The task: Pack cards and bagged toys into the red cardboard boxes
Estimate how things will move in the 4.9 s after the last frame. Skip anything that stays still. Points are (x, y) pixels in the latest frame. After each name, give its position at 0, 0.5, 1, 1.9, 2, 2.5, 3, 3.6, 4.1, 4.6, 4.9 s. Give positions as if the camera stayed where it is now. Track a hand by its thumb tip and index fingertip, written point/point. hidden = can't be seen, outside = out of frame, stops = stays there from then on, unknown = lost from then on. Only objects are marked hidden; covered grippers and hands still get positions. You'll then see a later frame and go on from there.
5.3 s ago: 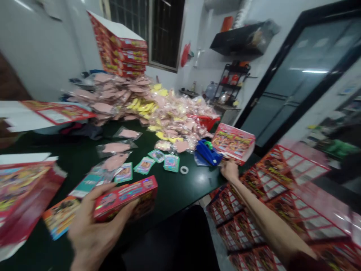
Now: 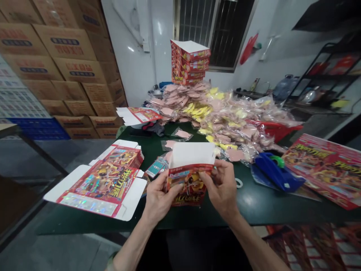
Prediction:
red cardboard box: (188, 183) (187, 181) (188, 180) (190, 187) (191, 188) (192, 190) (190, 188) (187, 184) (186, 184) (184, 183) (188, 185)
left hand: (180, 183)/(177, 171) (178, 180)/(167, 157) (175, 166)/(169, 154) (174, 169)/(182, 172) (173, 173)/(183, 172) (181, 176)/(184, 173) (186, 185)/(187, 176) (184, 182)/(174, 166) (184, 181)/(173, 165) (183, 178)/(171, 166) (183, 179)/(174, 168)
right hand: (203, 173)/(211, 164) (200, 173)/(201, 161) (207, 167)/(201, 164) (212, 178)/(206, 174) (211, 182)/(206, 174) (211, 179)/(206, 174) (208, 185)/(205, 175) (297, 165)/(298, 167) (297, 167)/(296, 168) (298, 178)/(302, 177) (244, 193)/(241, 201)

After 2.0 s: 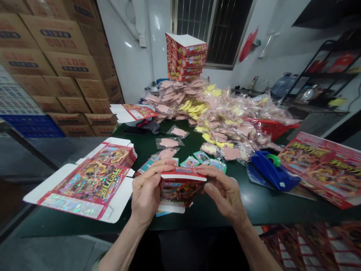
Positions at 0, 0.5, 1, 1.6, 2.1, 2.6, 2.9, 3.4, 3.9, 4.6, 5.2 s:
red cardboard box: (180, 189) (181, 191) (180, 188) (178, 184) (177, 184) (175, 183) (179, 185) (179, 192) (177, 192) (204, 182) (192, 191)
left hand: (161, 173)/(172, 172) (170, 176)/(173, 173) (176, 185)/(176, 176) (175, 182)/(165, 165) (175, 181)/(164, 164) (174, 178)/(162, 165) (173, 179)/(164, 167) (176, 189)/(169, 174) (170, 192)/(182, 182) (181, 188)/(166, 166) (168, 171)/(165, 163)
right hand: (203, 183)/(197, 174) (202, 179)/(197, 174) (200, 185)/(196, 175) (293, 164)/(294, 166) (294, 166)/(292, 166) (294, 177)/(298, 175) (237, 194)/(234, 202) (186, 187)/(184, 203) (181, 186)/(182, 205) (210, 181)/(211, 180) (180, 128)/(179, 129)

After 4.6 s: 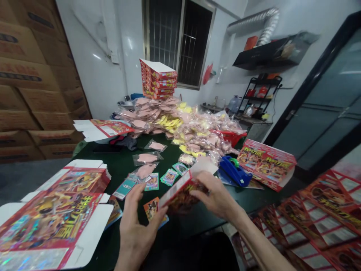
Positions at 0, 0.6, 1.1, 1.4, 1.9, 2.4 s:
red cardboard box: (183, 192) (175, 204) (182, 198) (169, 207) (173, 221) (176, 210)
bagged pink toy: (156, 146) (155, 146) (168, 140) (212, 137) (196, 176) (185, 180)
left hand: (164, 203)/(147, 183) (150, 188)/(146, 181) (150, 183)/(147, 178) (171, 216)/(169, 210) (177, 229)/(174, 214) (176, 221)/(172, 211)
right hand: (189, 190)/(190, 189) (159, 144)/(158, 144) (166, 132)/(167, 132) (203, 138)/(208, 132) (197, 182)/(195, 173) (207, 182)/(205, 165)

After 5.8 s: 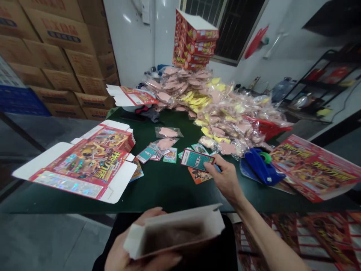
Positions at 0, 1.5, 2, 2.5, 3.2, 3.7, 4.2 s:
red cardboard box: (175, 235) (184, 179) (185, 182) (187, 188) (186, 189) (184, 189) (188, 189)
left hand: (174, 252)/(158, 213) (180, 187)/(160, 167) (169, 175)/(173, 165) (177, 166)/(173, 162) (177, 178)/(177, 172) (172, 175)/(176, 173) (191, 197)/(186, 174)
right hand: (205, 162)/(209, 171) (180, 188)/(180, 169) (201, 175)/(203, 163) (209, 184)/(214, 169) (211, 188)/(207, 181) (208, 188)/(202, 180) (202, 199)/(208, 183)

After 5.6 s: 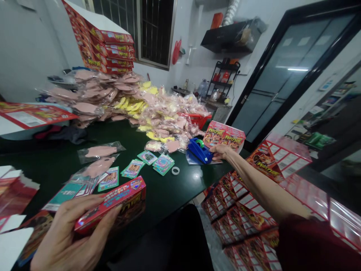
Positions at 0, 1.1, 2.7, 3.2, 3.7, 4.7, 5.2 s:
red cardboard box: (116, 207) hidden (208, 159) (231, 143) (213, 141) (209, 142) (205, 144)
red cardboard box: (11, 247) (11, 247) (11, 247) (11, 247) (11, 247) outside (70, 214)
left hand: (119, 206)/(103, 202) (111, 209)/(102, 205) unknown
right hand: (211, 142)/(209, 144) (159, 200)/(159, 201) (221, 153)/(226, 138) (240, 139)/(242, 134) (215, 146)/(219, 138) (64, 240)/(72, 239) (122, 205)/(127, 203)

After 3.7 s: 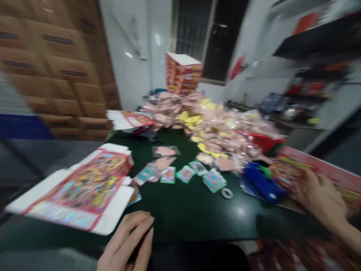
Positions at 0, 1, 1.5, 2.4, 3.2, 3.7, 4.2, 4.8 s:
red cardboard box: (82, 190) (109, 205) (157, 191) (183, 195) (167, 204) (170, 198) (170, 205) (178, 204)
left hand: (145, 238)/(152, 224) (83, 217)/(95, 203) (149, 198)/(151, 187) (175, 200)/(164, 178) (160, 190)/(158, 177) (166, 193)/(164, 181) (159, 200)/(160, 190) (160, 191)/(169, 193)
right hand: (290, 179)/(298, 169) (149, 208)/(150, 209) (183, 202)/(184, 202) (187, 197)/(193, 201) (191, 193)/(203, 177) (182, 193)/(192, 173) (195, 195)/(186, 185) (201, 189)/(195, 187)

